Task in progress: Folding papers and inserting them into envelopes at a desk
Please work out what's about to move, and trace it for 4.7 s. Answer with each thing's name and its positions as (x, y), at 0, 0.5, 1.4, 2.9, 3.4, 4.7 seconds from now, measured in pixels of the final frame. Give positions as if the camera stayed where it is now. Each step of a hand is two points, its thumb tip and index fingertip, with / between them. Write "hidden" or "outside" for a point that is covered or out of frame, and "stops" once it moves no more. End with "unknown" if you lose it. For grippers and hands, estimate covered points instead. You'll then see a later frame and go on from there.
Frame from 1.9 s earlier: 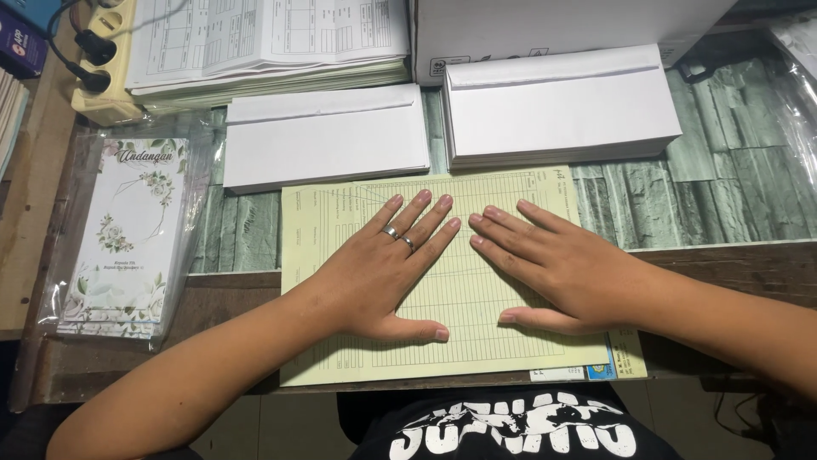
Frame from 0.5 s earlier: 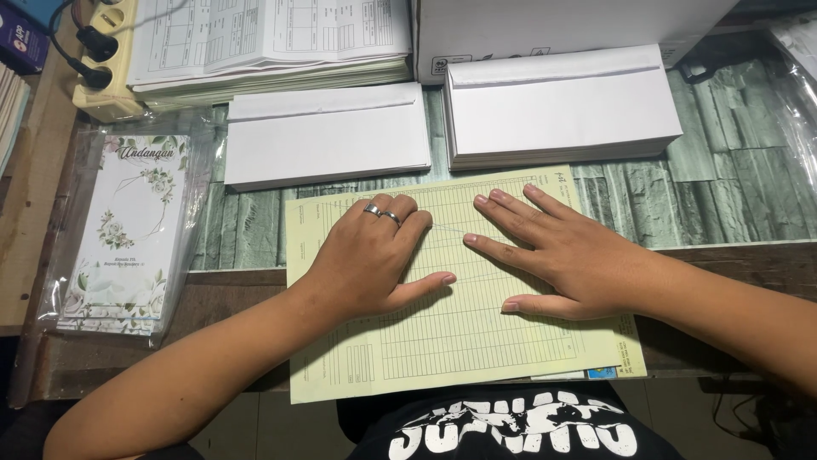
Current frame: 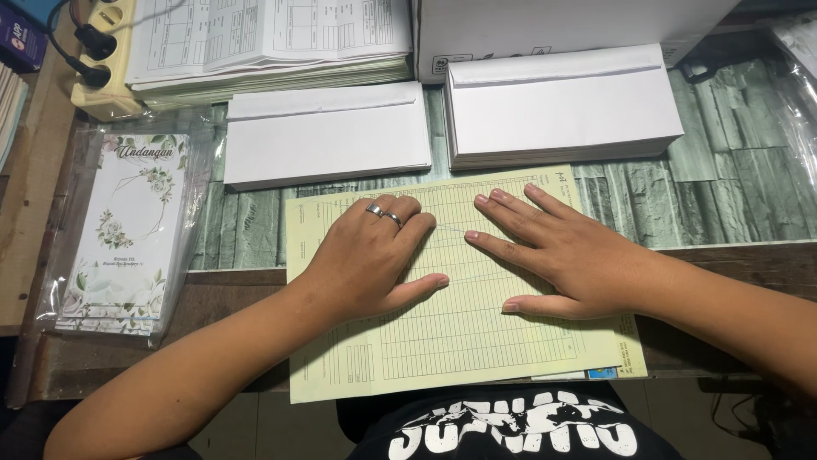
yellow printed paper form: (453, 284) (454, 283) (455, 284) (453, 284) (448, 275) (451, 266)
left hand: (449, 280)/(420, 231) (448, 282)/(426, 228) (446, 279)/(426, 227) (446, 296)/(428, 226) (449, 293)/(456, 201) (456, 310)/(469, 258)
right hand: (507, 309)/(466, 234) (524, 350)/(469, 236) (523, 344)/(469, 235) (522, 362)/(470, 225) (505, 293)/(475, 208) (521, 406)/(459, 297)

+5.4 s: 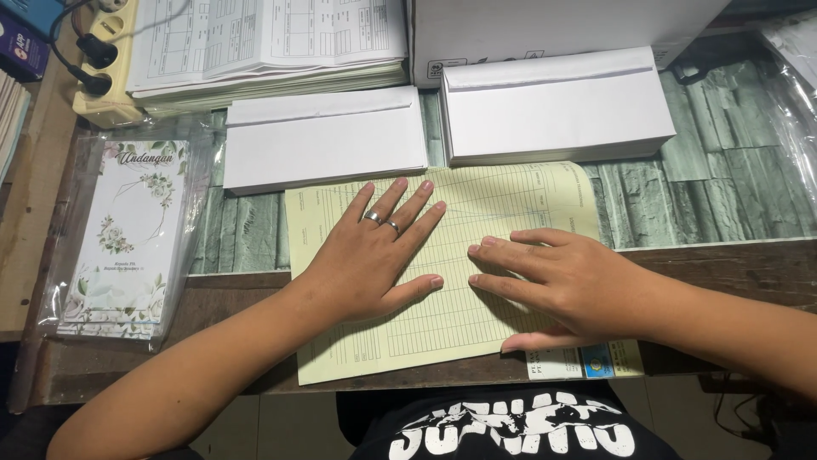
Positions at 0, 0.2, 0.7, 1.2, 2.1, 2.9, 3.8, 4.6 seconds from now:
yellow printed paper form: (453, 264) (452, 265) (453, 265) (452, 262) (441, 222) (493, 271) stops
left hand: (442, 283)/(442, 205) (442, 283)/(442, 204) (439, 284)/(439, 206) (419, 255)/(425, 205) (301, 191)/(337, 212) (458, 398)/(492, 302) (481, 412)/(519, 317) (472, 335)/(462, 207)
right hand: (499, 351)/(474, 278) (501, 338)/(477, 260) (534, 213)/(570, 114) (561, 191)/(607, 73) (587, 194)/(556, 210) (649, 194)/(600, 193) (513, 279)/(468, 222) (498, 380)/(466, 230)

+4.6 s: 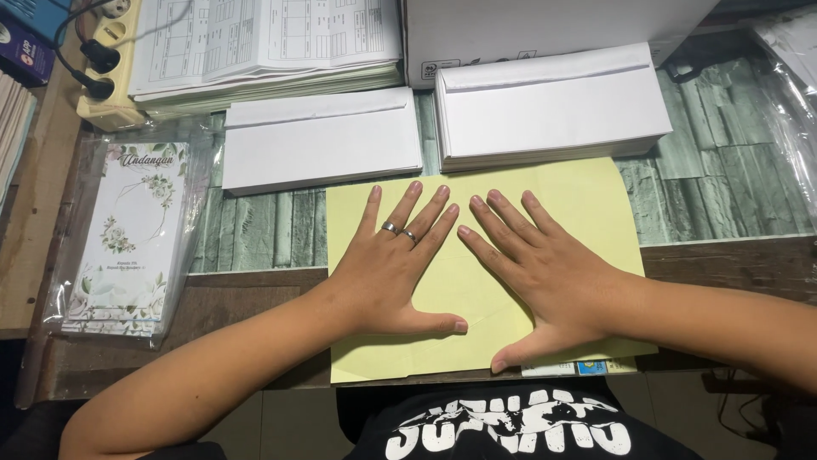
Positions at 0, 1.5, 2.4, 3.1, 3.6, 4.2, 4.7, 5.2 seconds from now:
left hand: (467, 332)/(456, 206) (455, 304)/(450, 203) stops
right hand: (493, 376)/(459, 228) (501, 319)/(464, 224) (502, 316)/(462, 222) (502, 314)/(463, 224) (501, 307)/(463, 224) (501, 317)/(462, 223) stops

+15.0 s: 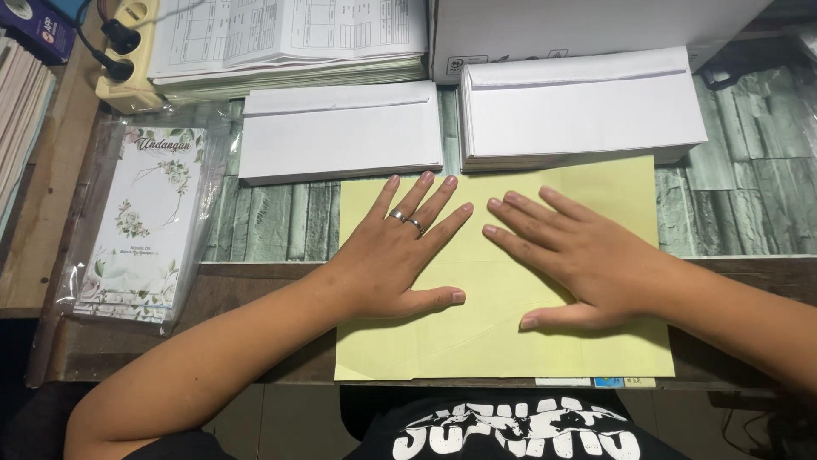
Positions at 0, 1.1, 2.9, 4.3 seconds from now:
yellow printed paper form: (500, 271) (481, 280) (269, 56) (276, 49)
left hand: (466, 299)/(472, 204) (476, 393)/(472, 341) outside (303, 149)/(311, 39)
right hand: (520, 326)/(484, 227) (523, 274)/(505, 204) (523, 263)/(502, 251) (518, 263)/(499, 251)

